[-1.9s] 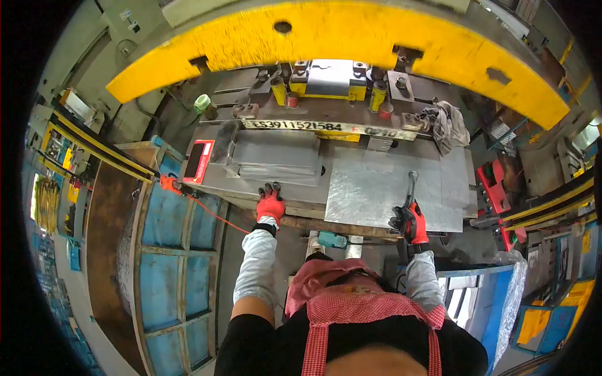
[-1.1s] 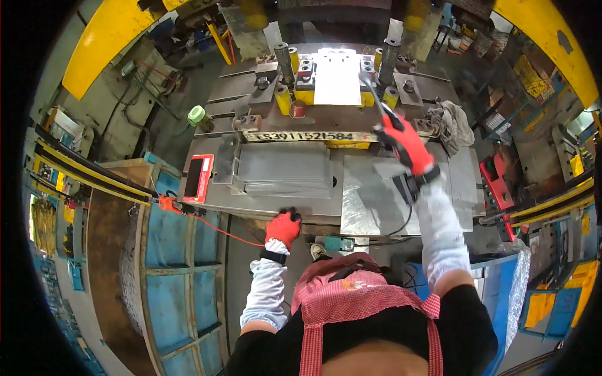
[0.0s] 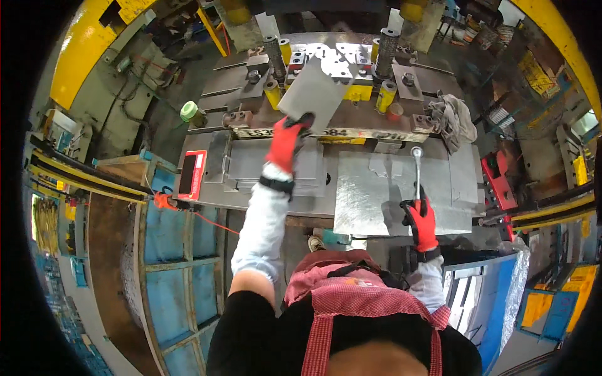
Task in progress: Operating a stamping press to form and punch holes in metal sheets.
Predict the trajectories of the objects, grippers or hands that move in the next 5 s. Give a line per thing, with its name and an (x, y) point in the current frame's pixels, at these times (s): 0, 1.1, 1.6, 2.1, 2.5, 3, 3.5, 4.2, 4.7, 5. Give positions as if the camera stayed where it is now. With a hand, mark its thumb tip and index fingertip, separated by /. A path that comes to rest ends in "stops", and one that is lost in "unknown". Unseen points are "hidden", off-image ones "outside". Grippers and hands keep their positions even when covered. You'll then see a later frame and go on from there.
metal magnetic pickup tool: (418, 180) (347, 87) (403, 152) (420, 193) (419, 194) (420, 194) (422, 193) (411, 170) (342, 63) (412, 170)
rectangular metal sheet: (315, 92) (324, 86) (324, 88) (326, 86) (327, 86) (327, 86) (326, 87) (324, 89) (321, 90) (318, 102)
small stamped metal plate: hidden hidden hidden hidden hidden hidden hidden hidden (321, 46) (395, 142)
left hand: (303, 115)/(308, 115) (305, 128)/(331, 124) (308, 115)/(330, 113) (305, 113)/(323, 112) (305, 112)/(324, 111) (304, 112)/(324, 112) (303, 112)/(324, 111) (305, 114)/(323, 113) (307, 118)/(325, 116) (305, 149)/(311, 139)
right hand: (410, 206)/(417, 189) (356, 101)/(350, 102) (402, 176)/(402, 163) (413, 212)/(414, 205) (411, 212)/(413, 203) (411, 212)/(414, 204) (413, 211)/(417, 204) (405, 198)/(410, 179) (347, 81)/(342, 86) (412, 194)/(412, 177)

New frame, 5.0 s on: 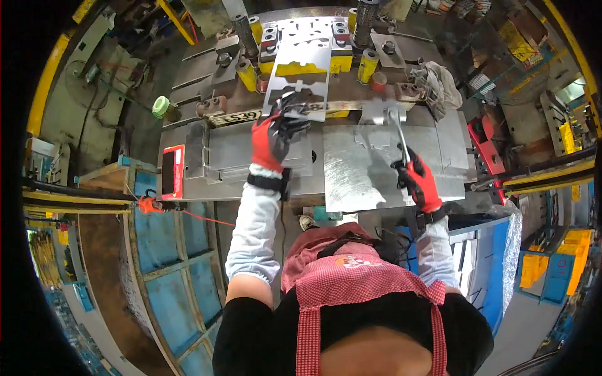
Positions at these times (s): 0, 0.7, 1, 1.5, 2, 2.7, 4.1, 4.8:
metal magnetic pickup tool: (402, 141) (377, 142) (323, 145) (309, 133) (331, 196) (335, 123) (380, 128) (415, 158)
rectangular metal sheet: (299, 77) (146, 271) (113, 294) hidden hidden hidden hidden hidden
rectangular metal sheet: (240, 148) (240, 148) (240, 148) (241, 146) (251, 168) (306, 61) stops
small stamped metal plate: (382, 113) hidden hidden hidden (370, 138) stops
left hand: (289, 127)/(294, 117) (154, 317)/(156, 308) (191, 228)/(198, 215) (250, 183)/(265, 164) (252, 197)/(259, 190) (285, 72)/(288, 75) (291, 86)/(306, 85) (289, 84)/(300, 81)
right hand: (404, 165)/(402, 148) (383, 163)/(379, 156) (339, 172)/(332, 151) (329, 162)/(320, 142) (358, 220)/(345, 196) (343, 167)/(339, 149) (384, 159)/(379, 142) (409, 168)/(408, 167)

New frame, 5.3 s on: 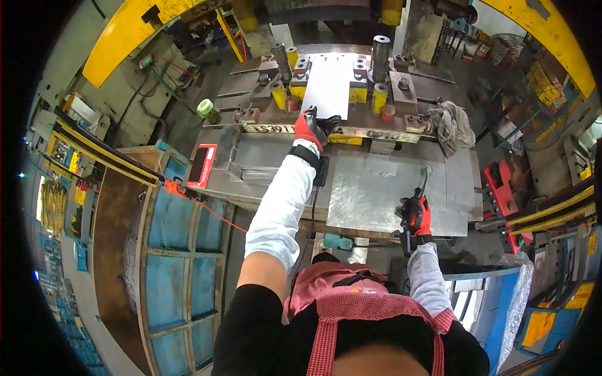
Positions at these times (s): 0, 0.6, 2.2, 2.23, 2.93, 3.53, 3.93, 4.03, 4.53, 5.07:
metal magnetic pickup tool: (422, 188) (423, 187) (397, 148) (399, 156) (415, 194) (421, 195) stops
rectangular metal sheet: (327, 87) hidden (325, 94) (325, 94) (324, 75) (329, 76) stops
small stamped metal plate: hidden hidden (383, 114) (385, 127) (381, 166) stops
left hand: (314, 105)/(322, 101) (313, 108)/(325, 105) (313, 113)/(328, 115) (314, 114)/(328, 116) (310, 93)/(325, 89) (291, 208)/(286, 192) stops
right hand: (418, 198)/(415, 195) (415, 198)/(415, 196) (392, 165)/(394, 149) (396, 180)/(398, 165) (410, 213)/(410, 206) (415, 212)/(417, 201) stops

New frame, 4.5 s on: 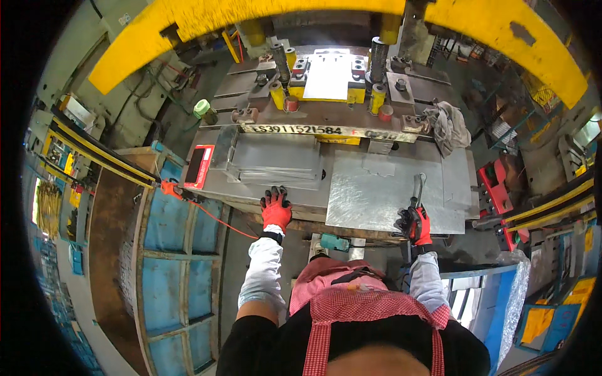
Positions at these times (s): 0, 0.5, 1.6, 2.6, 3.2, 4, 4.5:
metal magnetic pickup tool: (419, 194) (420, 194) (363, 92) (395, 186) (346, 183) (352, 87) (419, 196)
rectangular metal sheet: (327, 76) (327, 76) (327, 76) (314, 90) (308, 169) (325, 85) (329, 86)
right hand: (413, 209)/(413, 206) (413, 208)/(414, 203) (367, 119)/(366, 111) (394, 206)/(394, 202) (366, 216)/(361, 186) (356, 103)/(357, 98) (411, 210)/(412, 204)

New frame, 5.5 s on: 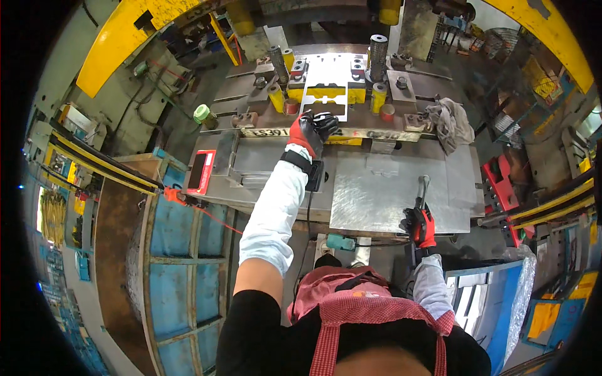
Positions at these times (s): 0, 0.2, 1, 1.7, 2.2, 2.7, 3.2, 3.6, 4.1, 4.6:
metal magnetic pickup tool: (422, 196) (422, 195) (421, 196) (400, 147) (358, 82) (399, 181) (396, 175) (356, 169) (323, 151) (329, 186)
rectangular metal sheet: (325, 88) (327, 88) (325, 89) (325, 89) (321, 93) (322, 103) (198, 229) (118, 253) hidden hidden
small stamped metal plate: hidden hidden hidden hidden (347, 66) (381, 164) stops
left hand: (310, 111)/(326, 112) (311, 111)/(327, 111) (308, 110)/(325, 112) (310, 112)/(330, 114) (311, 115)/(329, 116) (306, 138)/(315, 133) (193, 278)/(192, 271) (161, 213)/(166, 209) (284, 191)/(299, 190) (269, 193)/(275, 186)
right hand: (418, 209)/(417, 207) (418, 209)/(417, 208) (417, 210)/(417, 201) (394, 174)/(401, 151) (361, 104)/(357, 94) (400, 196)/(399, 191) (394, 197)/(397, 179) (364, 196)/(362, 178) (337, 168)/(336, 165) (352, 208)/(344, 187)

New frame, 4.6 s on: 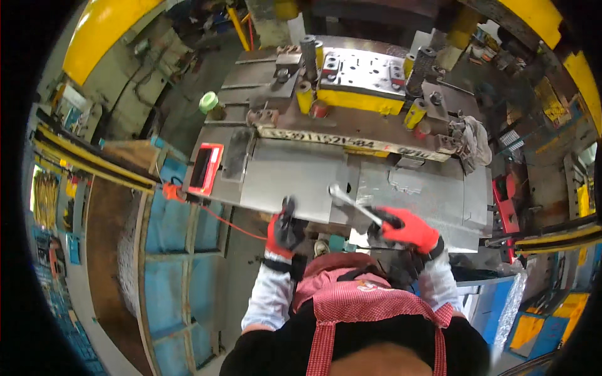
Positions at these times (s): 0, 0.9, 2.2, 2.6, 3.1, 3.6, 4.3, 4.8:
metal magnetic pickup tool: (360, 208) (409, 149) (395, 141) (437, 197) (437, 211) stops
rectangular metal sheet: (293, 180) (376, 107) (366, 99) stops
left hand: (287, 206)/(294, 197) (347, 104)/(354, 108) (350, 120)/(364, 120) (346, 117)/(361, 117) (344, 117)/(354, 113) (344, 115)/(353, 111) (335, 118)/(345, 114) (343, 116)/(351, 112)
right hand: (384, 235)/(375, 209) (405, 186)/(408, 163) (404, 163)/(398, 167) (431, 213)/(428, 204) (432, 222)/(432, 216) (432, 220)/(430, 218) (432, 220)/(430, 216) (427, 226)/(427, 224)

